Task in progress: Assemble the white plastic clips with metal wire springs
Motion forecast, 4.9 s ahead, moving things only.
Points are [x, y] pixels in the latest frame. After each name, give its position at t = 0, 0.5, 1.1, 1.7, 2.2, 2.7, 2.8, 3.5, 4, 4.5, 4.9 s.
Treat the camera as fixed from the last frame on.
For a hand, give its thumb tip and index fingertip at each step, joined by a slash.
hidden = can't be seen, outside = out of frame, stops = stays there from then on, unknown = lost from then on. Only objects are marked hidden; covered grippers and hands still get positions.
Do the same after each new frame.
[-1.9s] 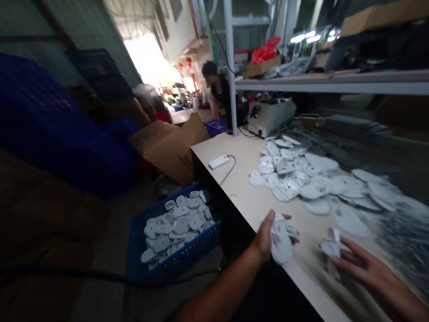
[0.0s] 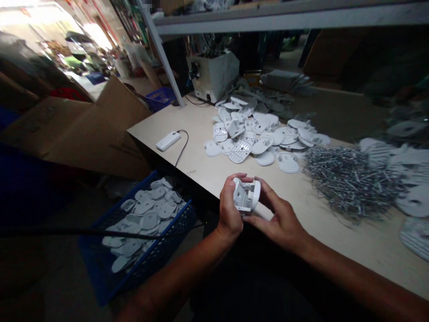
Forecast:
white ribbed plastic clip half: [241, 195] [241, 199] [249, 195] [268, 201] stops
white smooth-backed plastic clip half: [255, 195] [249, 190] [251, 183] [270, 190] stops
metal wire spring: hidden hidden hidden hidden hidden hidden hidden [396, 198] outside [423, 207] outside
left hand: [231, 180]/[244, 175] [243, 188]/[239, 180] [243, 190]/[239, 176] [260, 197]/[254, 179] [240, 188]/[243, 183] [242, 189]/[245, 184] [243, 187]/[245, 183] stops
right hand: [244, 218]/[254, 178] [257, 204]/[253, 176] [364, 205]/[356, 197] [381, 209]/[374, 209] unknown

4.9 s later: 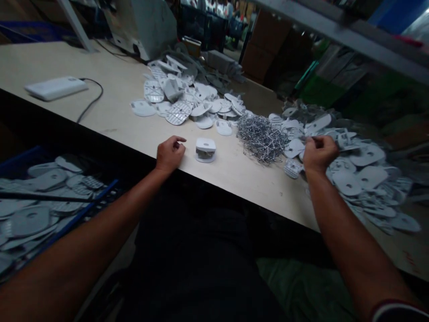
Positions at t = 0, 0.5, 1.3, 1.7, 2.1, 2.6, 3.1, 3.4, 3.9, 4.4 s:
white ribbed plastic clip half: [205, 156] [205, 156] [205, 156] [205, 156] [205, 156] [205, 156] [205, 156] [205, 156] [205, 156] [213, 166]
white smooth-backed plastic clip half: [206, 144] [206, 144] [206, 144] [206, 144] [206, 144] [206, 144] [206, 144] [206, 144] [206, 144] [214, 156]
metal wire spring: [310, 140] [221, 171] [205, 165] [200, 165] [204, 165] [204, 165] [202, 163] [203, 160] [211, 172] [213, 167]
left hand: [181, 146]/[185, 141] [207, 164]/[214, 173] [202, 164]/[201, 170] [200, 164]/[199, 168] [200, 164]/[199, 169] [199, 162]/[198, 168] [197, 161]/[198, 157] [198, 158]/[199, 155] [206, 171]/[201, 160] [205, 167]/[211, 156]
right hand: [304, 139]/[307, 142] [224, 174]/[220, 171] [212, 165]/[212, 162] [208, 164]/[209, 165] [208, 161]/[211, 163] [207, 161]/[211, 162] [206, 160]/[211, 159] [207, 158]/[213, 157] [216, 170]/[223, 170] [220, 168]/[224, 161]

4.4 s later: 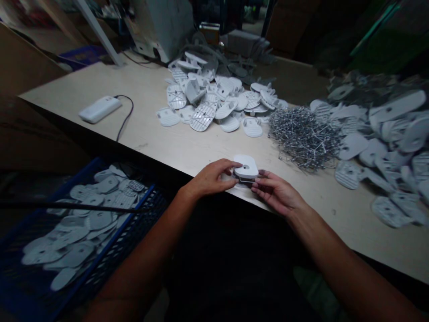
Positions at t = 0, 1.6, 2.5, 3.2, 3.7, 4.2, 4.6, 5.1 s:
white ribbed plastic clip half: [245, 178] [222, 160] hidden hidden hidden hidden hidden hidden
white smooth-backed plastic clip half: [245, 166] [217, 147] hidden hidden hidden hidden hidden hidden
white ribbed plastic clip half: [252, 127] [252, 127] [252, 127] [252, 127] [252, 127] [248, 134] [245, 145] [248, 143]
left hand: [237, 181]/[243, 167] [216, 159]/[213, 153] [155, 194]/[162, 188] [162, 220]/[168, 213] [167, 234]/[170, 227] [179, 248]/[180, 238] [201, 230]/[202, 221] [225, 213]/[222, 211]

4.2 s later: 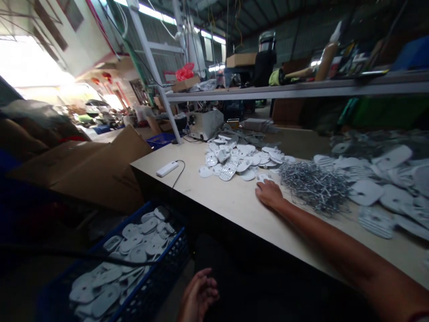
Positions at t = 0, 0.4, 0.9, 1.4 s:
tangled pile of wire springs: [314, 186] [314, 186] [307, 182] [303, 173]
left hand: [209, 274]/[209, 270] [228, 256]/[228, 255] [248, 243]/[245, 247] [274, 234]/[267, 239]
right hand: [258, 189]/[258, 186] [269, 199]/[267, 187] [306, 192]/[319, 182] [298, 180]/[313, 173]

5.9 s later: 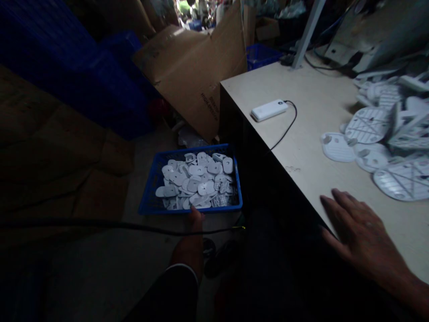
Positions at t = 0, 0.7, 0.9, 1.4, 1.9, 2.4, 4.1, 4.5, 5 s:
blue crate of white clips: [194, 181] [235, 227] stops
left hand: [198, 196]/[198, 199] [233, 254]/[231, 254] [239, 257]/[234, 269] [281, 309]/[270, 283] outside outside outside outside outside
right hand: [322, 224]/[322, 196] [323, 222]/[321, 197] [319, 223]/[320, 199] [428, 266]/outside outside outside unknown

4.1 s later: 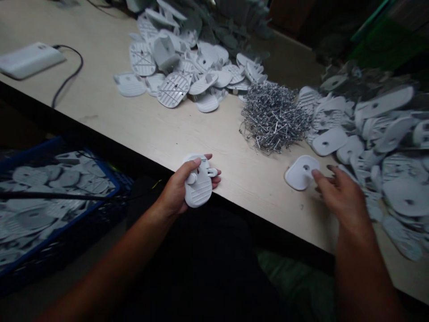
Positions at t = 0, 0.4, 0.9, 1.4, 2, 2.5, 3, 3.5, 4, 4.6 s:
white ribbed plastic clip half: [198, 181] [194, 180] [191, 182] [186, 182] [185, 181] [184, 180] [184, 181] [184, 182] [185, 184] [188, 174]
white smooth-backed plastic clip half: [302, 173] [281, 173] [257, 178] [219, 180] [224, 178] [225, 179] [215, 181] [220, 185] [217, 184] [207, 172]
left hand: [202, 159]/[211, 156] [194, 159]/[206, 151] [182, 160]/[200, 153] [176, 160]/[194, 151] [170, 159]/[193, 150] [166, 158]/[190, 149] [167, 158]/[191, 154] [171, 159]/[195, 151] [170, 160]/[192, 154] [191, 164]/[195, 153]
right hand: [308, 171]/[325, 164] [271, 185]/[284, 154] [249, 195]/[255, 158] [205, 203]/[215, 157] [206, 201]/[221, 152] [205, 203]/[222, 152] [198, 207]/[213, 158] [201, 213]/[219, 162] [195, 213]/[213, 158] [207, 186]/[196, 148]

